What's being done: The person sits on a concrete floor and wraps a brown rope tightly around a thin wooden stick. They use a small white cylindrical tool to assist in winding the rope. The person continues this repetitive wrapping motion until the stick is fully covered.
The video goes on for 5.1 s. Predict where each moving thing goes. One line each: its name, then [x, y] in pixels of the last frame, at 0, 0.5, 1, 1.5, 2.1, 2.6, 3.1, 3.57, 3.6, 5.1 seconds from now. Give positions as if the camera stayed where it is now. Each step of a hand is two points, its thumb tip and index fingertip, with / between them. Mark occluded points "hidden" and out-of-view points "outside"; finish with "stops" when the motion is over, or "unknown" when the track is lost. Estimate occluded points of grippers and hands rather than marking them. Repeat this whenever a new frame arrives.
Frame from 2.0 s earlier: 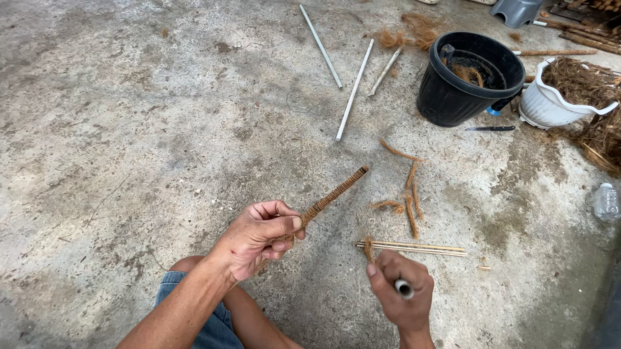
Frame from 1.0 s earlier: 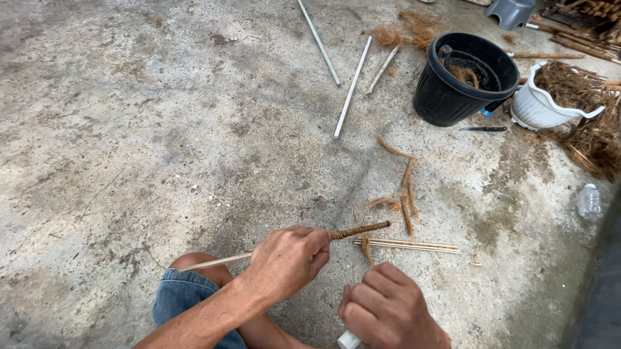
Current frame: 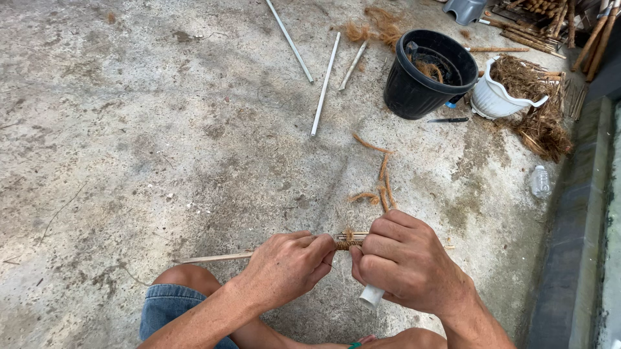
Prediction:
thin wooden stick wrapped in brown fiber: [340, 246] [344, 267] [330, 242] [321, 238] [325, 266] [330, 273] [315, 251] [309, 240] [309, 240] [294, 229]
short white pipe winding tool: [372, 295] [370, 228] [336, 284] [308, 331] [339, 308] [354, 239] [301, 316] [310, 344] [311, 346] outside
left hand: [330, 263]/[323, 258] [330, 283]/[330, 273] [320, 266]/[315, 251] [308, 258]/[306, 247] [315, 282]/[312, 274] [321, 286]/[316, 283] [306, 265]/[298, 266] [302, 254]/[297, 252] [302, 254]/[297, 252] [285, 246]/[284, 238]
right hand: [346, 251]/[382, 272] [343, 219]/[376, 223] [326, 248]/[335, 259] [301, 316]/[316, 322] [342, 287]/[347, 295] [331, 251]/[350, 256] [292, 306]/[308, 317] [305, 321]/[326, 334] [307, 322]/[328, 335] [304, 327]/[311, 340]

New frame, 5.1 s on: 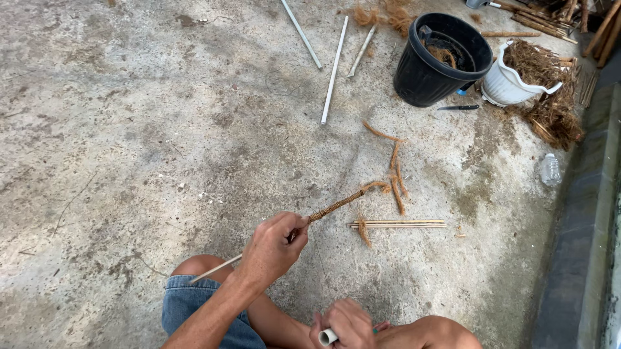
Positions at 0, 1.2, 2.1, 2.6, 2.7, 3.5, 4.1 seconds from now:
thin wooden stick wrapped in brown fiber: [313, 218] [342, 245] [345, 275] [338, 253] [329, 240] [351, 295] [324, 238]
short white pipe winding tool: [328, 336] hidden [371, 263] [354, 266] [352, 282] [364, 254] [348, 285]
left hand: [304, 235]/[303, 228] [328, 262]/[322, 261] [333, 287]/[334, 282] [329, 264]/[324, 265] [322, 251]/[315, 253] [334, 303]/[334, 300] [315, 250]/[313, 248]
right hand: [323, 314]/[331, 326] [338, 244]/[345, 257] [354, 256]/[369, 258] [343, 266]/[349, 282] [338, 284]/[340, 298] [352, 264]/[369, 262] [330, 280]/[338, 295]

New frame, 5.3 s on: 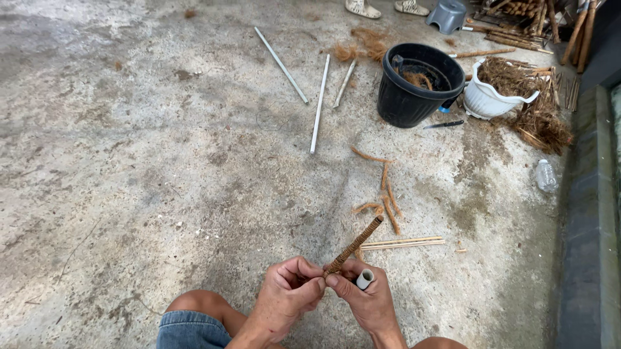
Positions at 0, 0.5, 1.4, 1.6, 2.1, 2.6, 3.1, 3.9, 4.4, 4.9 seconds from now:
thin wooden stick wrapped in brown fiber: [333, 269] [338, 225] [364, 234] [364, 234] [363, 237] [368, 233] [361, 233] [362, 238] [366, 234] [362, 231]
short white pipe winding tool: [365, 279] [369, 229] [402, 230] [403, 231] [398, 232] [405, 230] [397, 230] [397, 234] [401, 236] [395, 237]
left hand: [322, 279]/[319, 279] [330, 243]/[327, 218] [350, 220]/[364, 229] [358, 226]/[363, 236] [353, 230]/[354, 235] [363, 238]/[361, 238] [345, 214]/[357, 232] [357, 239]/[354, 240] [361, 242]/[366, 247] [355, 237]/[356, 255]
right hand: [330, 276]/[327, 273] [343, 229]/[345, 222] [374, 229]/[366, 227] [374, 230]/[366, 224] [370, 231]/[376, 239] [376, 227]/[368, 219] [369, 224]/[374, 234] [371, 233]/[363, 228] [373, 232]/[364, 225] [367, 233]/[361, 227]

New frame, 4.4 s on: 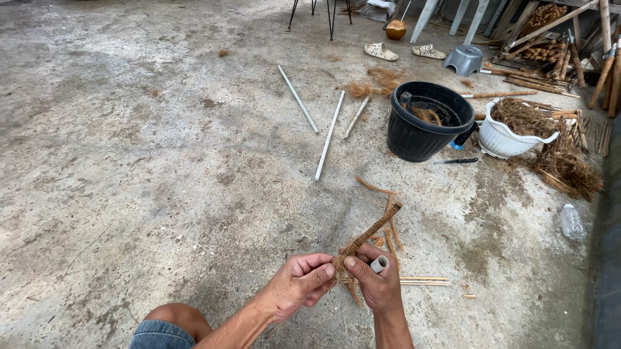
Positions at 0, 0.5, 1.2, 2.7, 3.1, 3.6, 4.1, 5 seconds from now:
thin wooden stick wrapped in brown fiber: [342, 260] [338, 257] [334, 258] [330, 253] [332, 252] [320, 243] [312, 249] [297, 260]
short white pipe winding tool: [379, 265] [373, 266] [369, 266] [358, 265] [357, 267] [372, 271] [344, 315] [300, 348]
left hand: [333, 266]/[339, 272] [328, 261]/[331, 281] [329, 268]/[341, 275] [325, 268]/[332, 259] [319, 262]/[321, 282] [312, 252]/[322, 261] [303, 257]/[306, 249] [289, 272]/[290, 264]
right hand: [349, 258]/[343, 251] [343, 259]/[339, 253] [340, 259]/[346, 269] [332, 261]/[336, 263] [329, 258]/[340, 266] [348, 257]/[345, 265] [320, 294]/[329, 306] [296, 325]/[311, 343]

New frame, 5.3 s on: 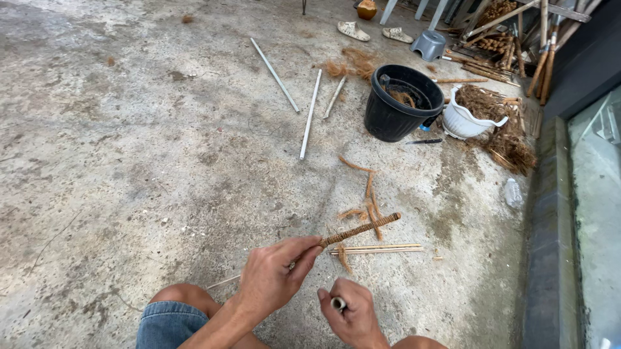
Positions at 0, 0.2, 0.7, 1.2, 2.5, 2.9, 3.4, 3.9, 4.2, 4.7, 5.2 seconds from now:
thin wooden stick wrapped in brown fiber: [326, 241] [322, 243] [339, 286] [332, 270] [327, 273] [318, 256] [317, 255] [336, 299] [300, 237] [305, 244] [335, 288]
short white pipe winding tool: [338, 303] [326, 330] [361, 275] [352, 279] [345, 297] [325, 326] [331, 343] [361, 229] [335, 271] [308, 317] [359, 238]
left hand: [317, 252]/[318, 241] [315, 253]/[314, 244] [322, 293]/[327, 286] [319, 279]/[326, 269] [315, 284]/[319, 278] [310, 264]/[309, 264] [304, 266]/[304, 261] [324, 306]/[327, 301] [293, 248]/[296, 246] [291, 250]/[297, 246] [319, 293]/[324, 295]
right hand: [320, 292]/[337, 306] [321, 312]/[334, 323] [346, 270]/[359, 274] [335, 279]/[346, 294] [333, 296]/[336, 312] [312, 314]/[331, 329] [334, 330]/[345, 328] [341, 235]/[359, 240] [320, 270]/[326, 286] [307, 300]/[318, 305] [337, 244]/[352, 251]

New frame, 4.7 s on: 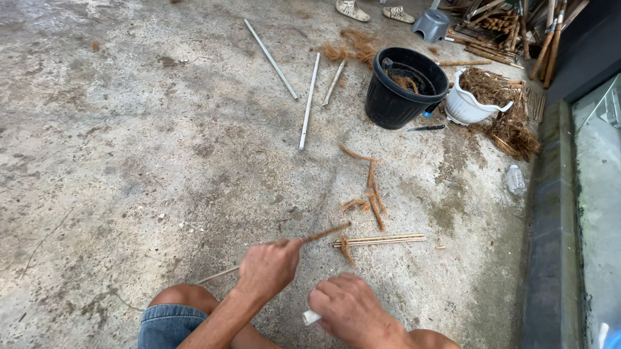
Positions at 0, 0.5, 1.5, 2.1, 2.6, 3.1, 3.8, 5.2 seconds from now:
thin wooden stick wrapped in brown fiber: [307, 239] [340, 288] [251, 279] [316, 258] [309, 250] [336, 306] [297, 248] [300, 237]
short white pipe winding tool: [311, 317] [362, 233] [338, 289] [338, 284] [310, 318] [354, 241] [305, 314] [315, 321]
left hand: [292, 246]/[298, 241] [323, 294]/[328, 295] [312, 290]/[305, 297] [308, 268]/[310, 263] [297, 258]/[296, 264] [319, 311]/[315, 318] [290, 259]/[291, 259] [294, 244]/[293, 246]
right hand: [310, 300]/[322, 304] [340, 239]/[356, 246] [333, 284]/[345, 285] [324, 284]/[330, 298] [308, 315]/[322, 311] [336, 257]/[353, 255] [295, 309]/[310, 315] [304, 312]/[322, 320]

